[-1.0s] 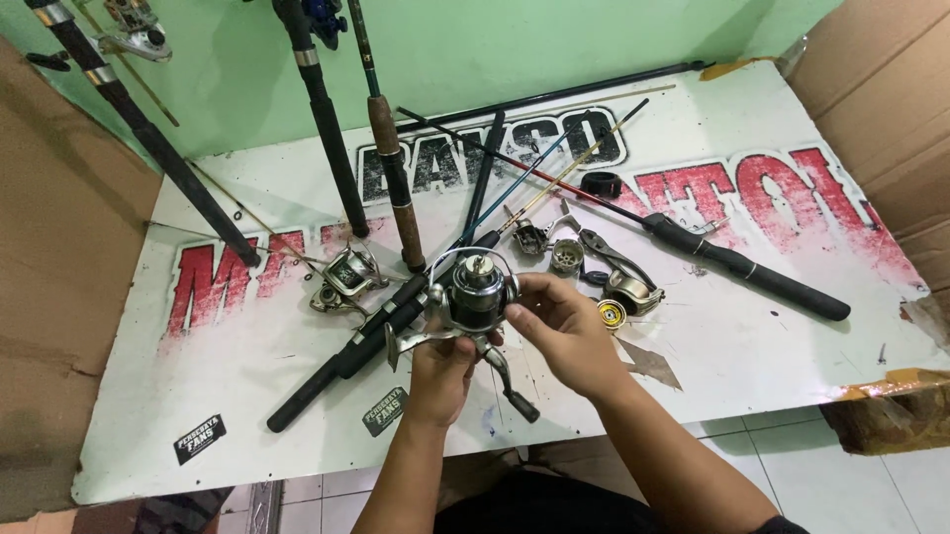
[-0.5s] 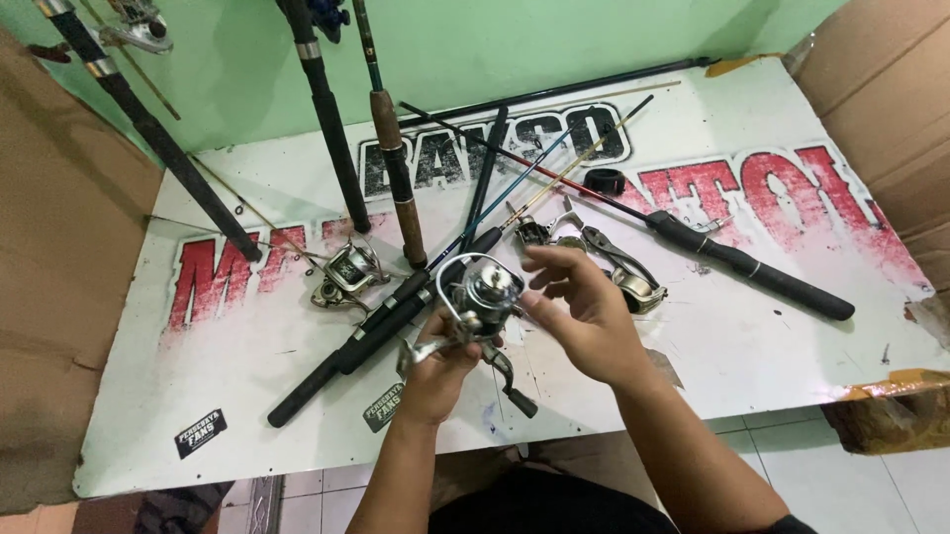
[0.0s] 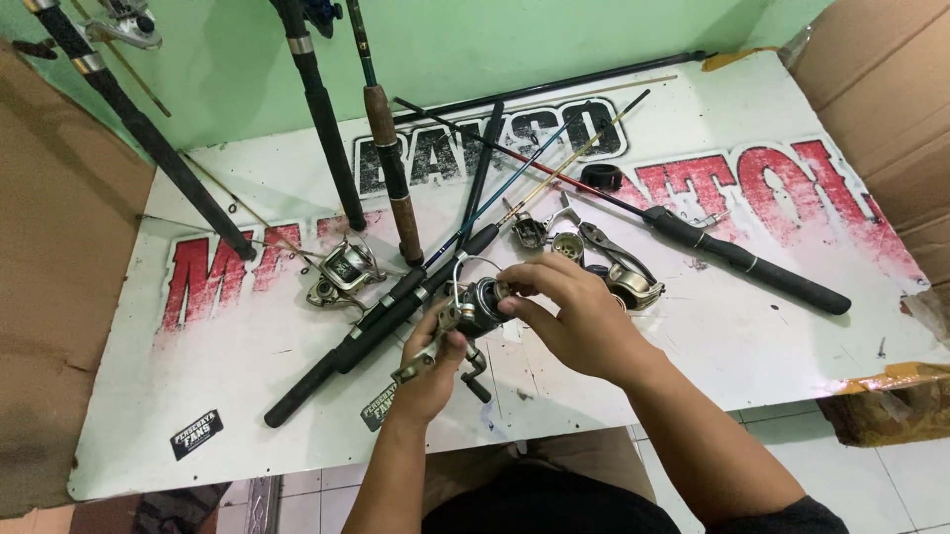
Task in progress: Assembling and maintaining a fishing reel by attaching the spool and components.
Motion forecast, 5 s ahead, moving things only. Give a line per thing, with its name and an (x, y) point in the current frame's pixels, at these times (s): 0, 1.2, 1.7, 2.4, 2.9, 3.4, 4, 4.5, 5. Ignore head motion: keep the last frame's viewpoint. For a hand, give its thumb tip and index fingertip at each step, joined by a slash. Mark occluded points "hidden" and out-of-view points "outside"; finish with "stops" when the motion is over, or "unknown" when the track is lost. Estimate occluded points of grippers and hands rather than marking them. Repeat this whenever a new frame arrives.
left hand: (455, 336)/(461, 305) (446, 324)/(463, 303) (440, 320)/(469, 323) (437, 320)/(462, 325) (437, 318)/(465, 330) (435, 313)/(465, 323) (442, 322)/(466, 335) (445, 319)/(467, 331) (444, 321)/(475, 333)
right hand: (504, 301)/(503, 280) (510, 322)/(491, 296) (508, 319)/(481, 297) (498, 324)/(483, 279) (513, 319)/(489, 315) (495, 319)/(487, 277) (520, 329)/(500, 313) (497, 316)/(490, 294) (499, 317)/(488, 299)

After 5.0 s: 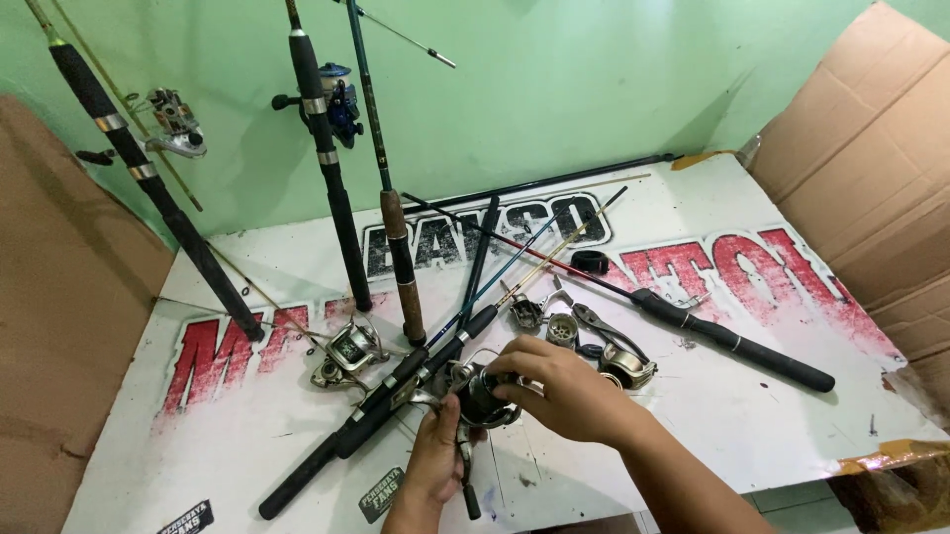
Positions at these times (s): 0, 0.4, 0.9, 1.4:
left hand: (449, 397)/(477, 409) (449, 400)/(481, 396) stops
right hand: (503, 391)/(492, 374) (504, 388)/(494, 371) (499, 381)/(489, 354) (518, 396)/(503, 388)

